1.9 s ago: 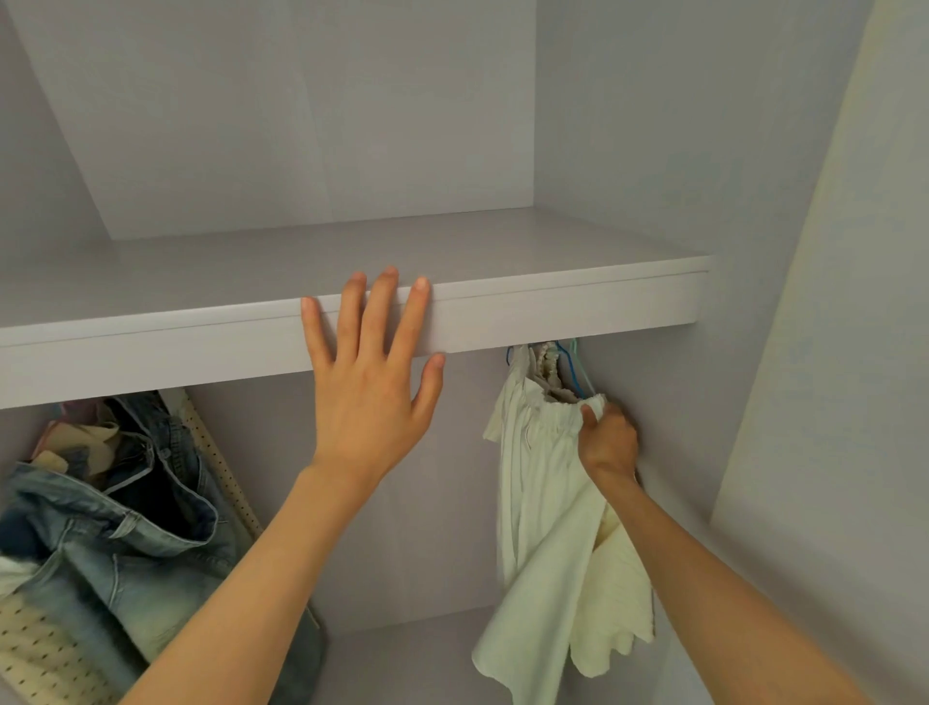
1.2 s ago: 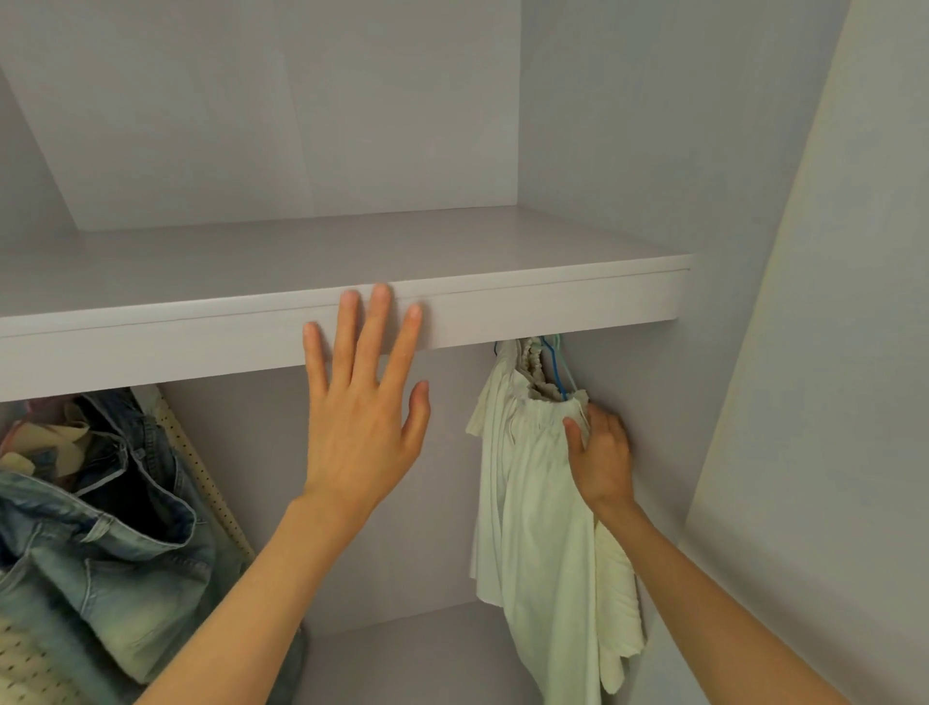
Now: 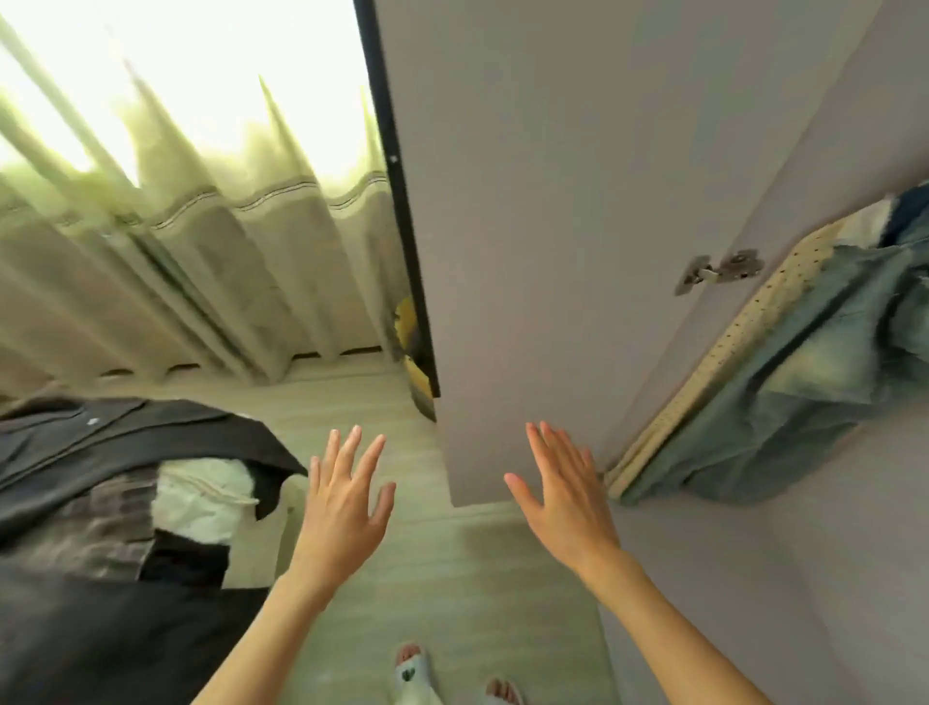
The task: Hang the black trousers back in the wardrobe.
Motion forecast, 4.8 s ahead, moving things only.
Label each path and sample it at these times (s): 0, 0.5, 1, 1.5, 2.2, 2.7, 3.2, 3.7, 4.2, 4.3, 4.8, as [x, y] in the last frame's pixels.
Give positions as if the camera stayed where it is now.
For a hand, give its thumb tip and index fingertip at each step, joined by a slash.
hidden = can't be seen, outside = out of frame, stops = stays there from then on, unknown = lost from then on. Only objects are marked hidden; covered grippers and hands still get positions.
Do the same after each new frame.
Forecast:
black trousers: [102, 480] [102, 480] [102, 480] [102, 480] [102, 480] [37, 579] outside outside [261, 337] [320, 341] [580, 473]
left hand: [390, 480]/[379, 438] outside outside outside outside outside outside outside outside outside [470, 303]/[477, 291]
right hand: [508, 471]/[530, 418] [87, 671]/[96, 584] outside outside outside outside outside outside [60, 150]/[85, 137] [202, 189]/[211, 174] [691, 570]/[677, 610]

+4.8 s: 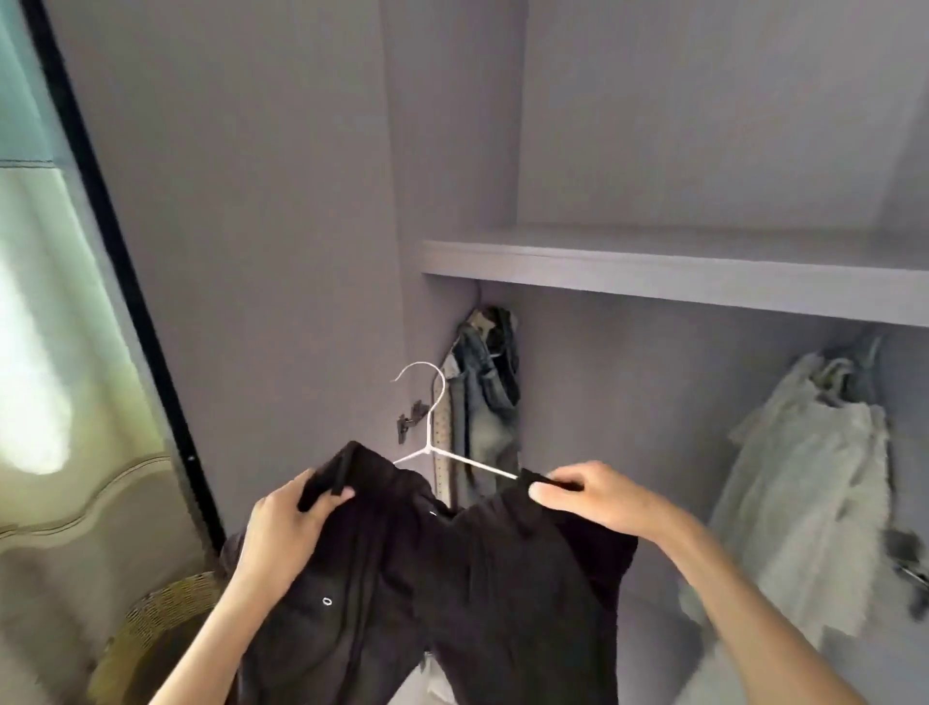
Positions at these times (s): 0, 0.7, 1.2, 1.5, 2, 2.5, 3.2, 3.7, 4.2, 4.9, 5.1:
black trousers: [443, 596] [566, 587] [611, 564] [594, 470] [540, 418] [517, 414] [496, 424] [493, 418] [502, 422] stops
left hand: [347, 489]/[345, 481] [494, 426]/[496, 440] [516, 402]/[518, 380] [503, 323]/[507, 301] [483, 284]/[486, 253] [479, 291]/[487, 254] [481, 292]/[487, 253] [480, 292]/[485, 251] [469, 346]/[469, 311] [341, 645]/[315, 605] outside
right hand: [520, 488]/[529, 514] [641, 492]/[675, 522] [664, 472]/[673, 489] [625, 401]/[629, 408] [547, 361]/[552, 357] [503, 349]/[512, 344] [462, 355]/[474, 345] [457, 352]/[474, 338] [471, 370]/[481, 344] [370, 580]/[355, 526] outside

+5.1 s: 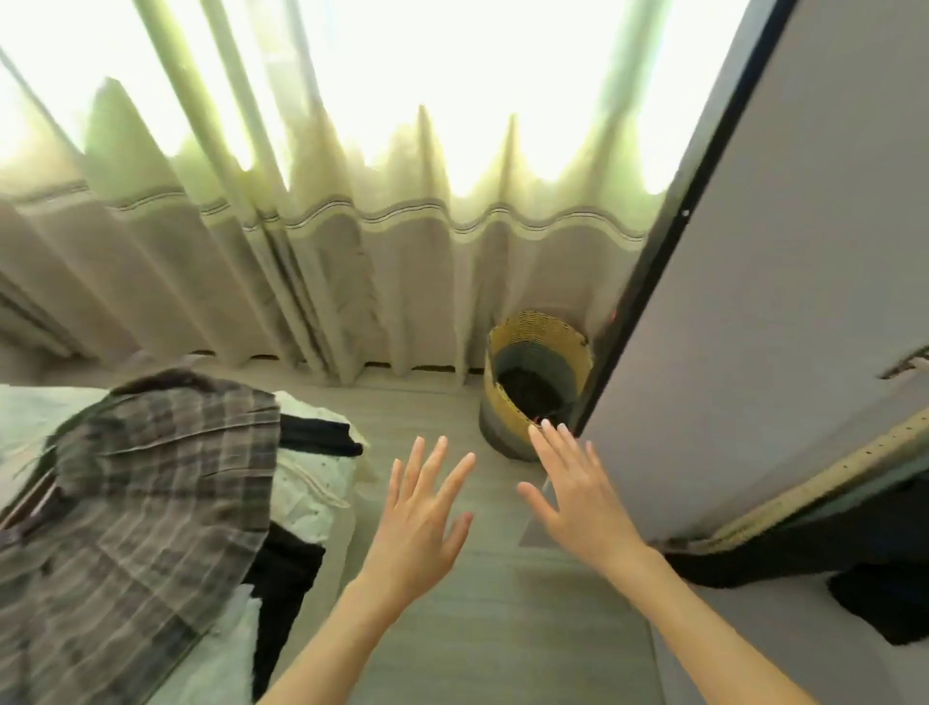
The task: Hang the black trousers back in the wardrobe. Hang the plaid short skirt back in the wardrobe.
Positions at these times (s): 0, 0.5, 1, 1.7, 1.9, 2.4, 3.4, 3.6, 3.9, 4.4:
plaid short skirt: [138, 523] [138, 523] [138, 523] [138, 523] [122, 540] [101, 532] [279, 436] [440, 467] [616, 565] outside
left hand: [465, 512]/[466, 457] outside outside outside outside outside [123, 289]/[127, 302] [324, 307]/[318, 312] [556, 355]/[544, 357] [852, 458]/[847, 443]
right hand: [515, 476]/[529, 414] [98, 618]/[85, 548] [25, 496]/[7, 458] [48, 437]/[38, 427] [62, 451]/[66, 436] [25, 426]/[30, 424] [348, 283]/[380, 292] [544, 352]/[592, 400] [873, 502]/[880, 524] outside

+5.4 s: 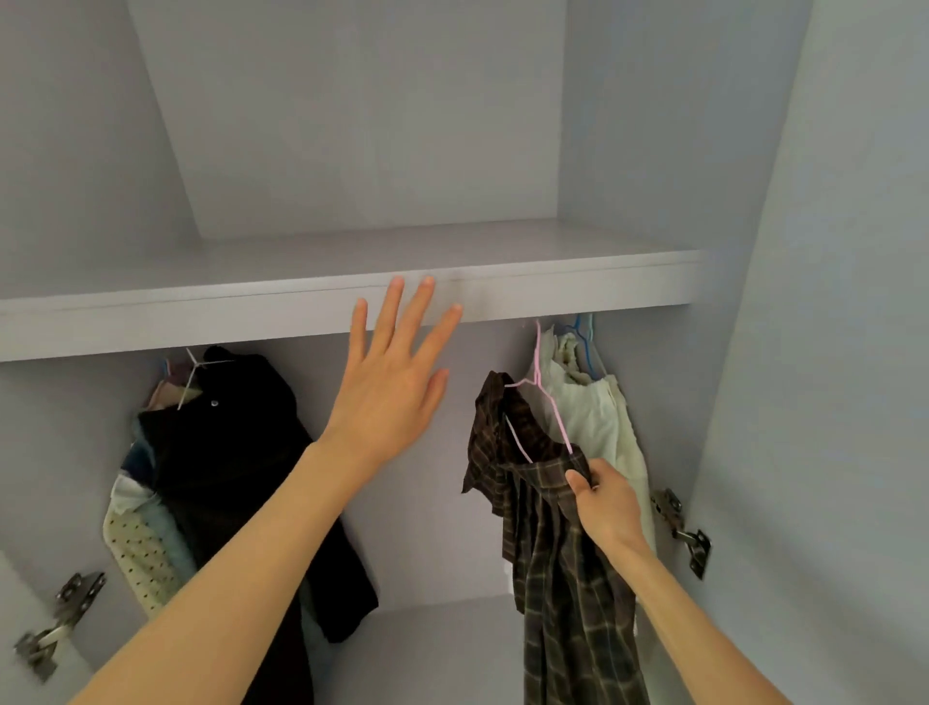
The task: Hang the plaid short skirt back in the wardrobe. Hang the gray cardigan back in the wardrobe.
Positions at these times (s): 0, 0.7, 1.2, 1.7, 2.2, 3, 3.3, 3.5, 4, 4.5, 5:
plaid short skirt: [559, 545] [546, 478] [566, 477] [571, 554] stops
left hand: [441, 366]/[449, 306] [433, 309]/[439, 263] [432, 310]/[437, 267] [389, 489]/[372, 443] outside unknown
right hand: [573, 469]/[570, 478] [560, 392]/[568, 397] [587, 395]/[599, 401] [514, 461]/[531, 423] outside unknown

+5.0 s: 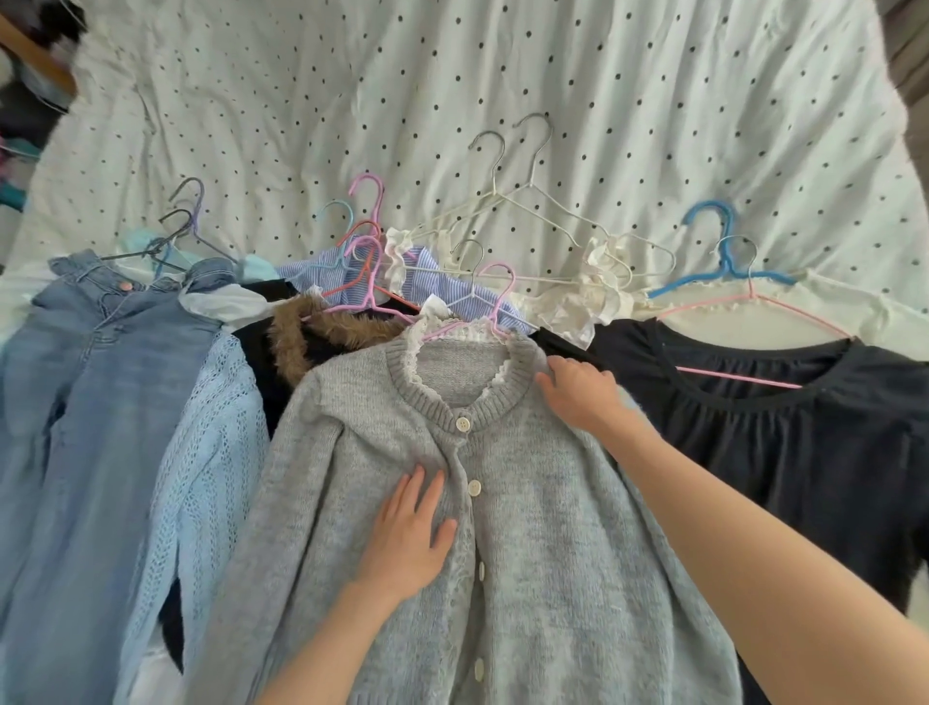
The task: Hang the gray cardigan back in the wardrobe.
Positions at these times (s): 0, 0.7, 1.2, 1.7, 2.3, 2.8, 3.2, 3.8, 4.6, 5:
gray cardigan: [472, 531] [486, 596] outside hidden hidden hidden hidden hidden hidden hidden
left hand: [453, 509]/[435, 456] [393, 410]/[383, 351] outside/[643, 687] unknown
right hand: [541, 367]/[550, 375] [614, 448]/[651, 498] unknown

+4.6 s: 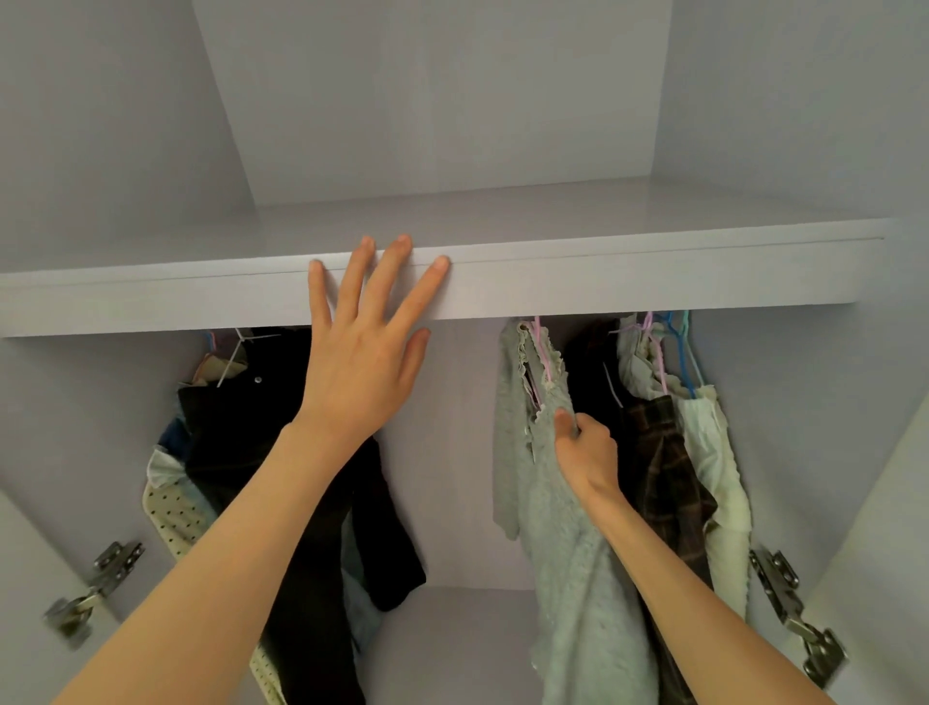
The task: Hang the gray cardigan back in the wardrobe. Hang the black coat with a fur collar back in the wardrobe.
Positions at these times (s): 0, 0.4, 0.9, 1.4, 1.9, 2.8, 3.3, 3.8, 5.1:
gray cardigan: [573, 538] [518, 536] [460, 564] [447, 482] [460, 498] [300, 611] hidden hidden hidden
left hand: [417, 322]/[429, 254] [406, 316]/[430, 251] [409, 308]/[429, 249] [418, 310]/[427, 254] [421, 315]/[426, 259] outside unknown
right hand: [562, 410]/[569, 444] [489, 376]/[489, 397] [453, 461]/[458, 479] [450, 379]/[450, 397] [418, 409]/[426, 412] outside unknown

